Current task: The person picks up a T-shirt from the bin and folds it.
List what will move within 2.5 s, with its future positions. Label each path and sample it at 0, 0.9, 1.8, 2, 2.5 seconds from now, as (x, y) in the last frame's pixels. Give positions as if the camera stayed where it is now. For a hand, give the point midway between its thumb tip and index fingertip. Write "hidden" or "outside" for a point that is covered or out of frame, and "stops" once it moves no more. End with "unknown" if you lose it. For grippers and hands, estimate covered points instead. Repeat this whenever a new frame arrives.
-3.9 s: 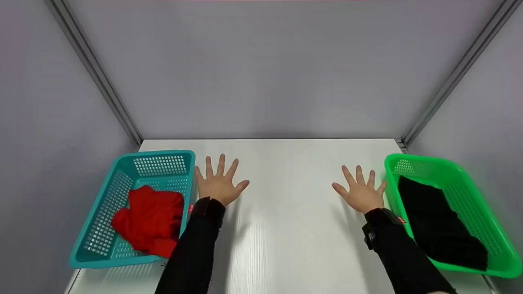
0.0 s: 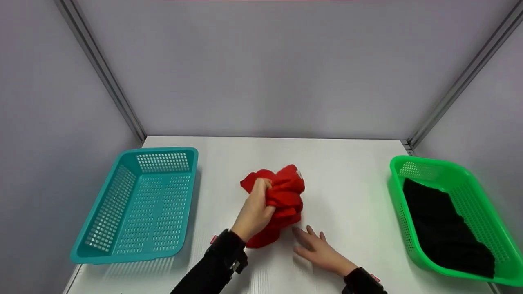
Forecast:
red T-shirt: (278, 200) (288, 225) (297, 212) (301, 210) (312, 199)
left hand: (270, 198) (284, 206) (277, 202) (268, 217) (244, 166)
right hand: (293, 238) (296, 219) (347, 199) (359, 188) (383, 179)

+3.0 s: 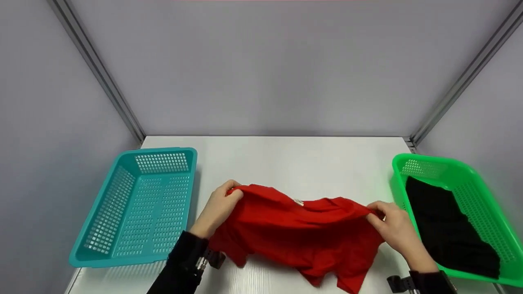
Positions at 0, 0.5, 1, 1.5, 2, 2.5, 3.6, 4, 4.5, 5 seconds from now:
red T-shirt: (301, 232) (295, 216) (290, 186) (289, 189) (288, 189) (281, 198) (279, 199) (276, 204) (290, 201) (284, 206)
left hand: (240, 192) (231, 166) (256, 143) (266, 224) (253, 208) (234, 185) (273, 247) (259, 278) (231, 236) (251, 255)
right hand: (366, 213) (374, 187) (337, 168) (309, 236) (317, 236) (311, 243) unknown

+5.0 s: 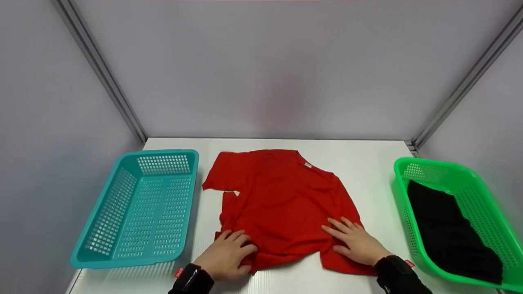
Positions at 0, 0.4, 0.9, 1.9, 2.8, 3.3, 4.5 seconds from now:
red T-shirt: (285, 209) (288, 217) (290, 219) (298, 210) (293, 211) (293, 213) (292, 205)
left hand: (251, 258) (245, 229) (228, 223) unknown
right hand: (328, 236) (340, 230) (344, 231) (362, 237) (346, 215) (338, 215) (341, 234)

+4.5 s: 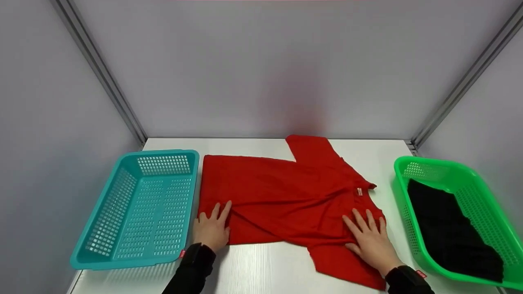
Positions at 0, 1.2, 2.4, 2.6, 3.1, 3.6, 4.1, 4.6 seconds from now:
red T-shirt: (293, 204) (294, 205) (294, 212) (294, 212) (296, 214) (300, 221) (300, 224) (299, 214)
left hand: (228, 216) (219, 215) (204, 246) (204, 246) (208, 249) (214, 266) (213, 251) (213, 230)
right hand: (342, 234) (371, 256) (378, 248) (377, 249) (387, 241) (408, 235) (394, 225) (392, 192)

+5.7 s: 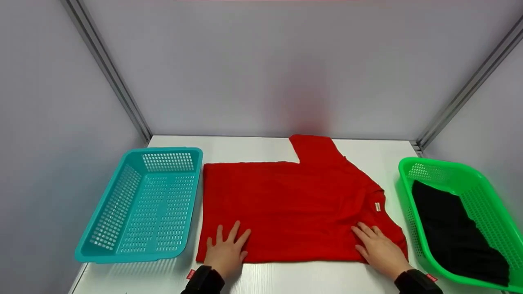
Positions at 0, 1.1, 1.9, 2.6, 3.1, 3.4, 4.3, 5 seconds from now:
red T-shirt: (299, 212) (300, 218) (301, 218) (300, 227) (301, 234) (303, 237) stops
left hand: (246, 244) (243, 251) (234, 218) (231, 223) (230, 216) (229, 217) (228, 224) (225, 216)
right hand: (353, 240) (346, 209) (353, 212) (356, 224) (356, 227) (356, 221) (357, 216) (329, 217)

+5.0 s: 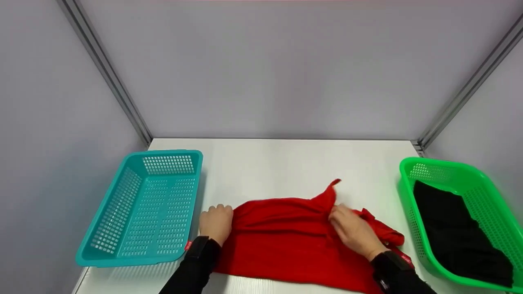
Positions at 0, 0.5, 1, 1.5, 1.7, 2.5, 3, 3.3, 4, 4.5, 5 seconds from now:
red T-shirt: (304, 240) (305, 241) (303, 241) (304, 234) (305, 229) (307, 227) (306, 239) (305, 242) stops
left hand: (225, 218) (224, 217) (224, 214) (221, 193) (219, 183) (216, 183) (215, 205) (214, 212) (237, 229) (241, 235) (242, 238)
right hand: (330, 219) (323, 216) (324, 221) (366, 174) (382, 159) (387, 169) (398, 216) (405, 237) (365, 246) (340, 253) (343, 251)

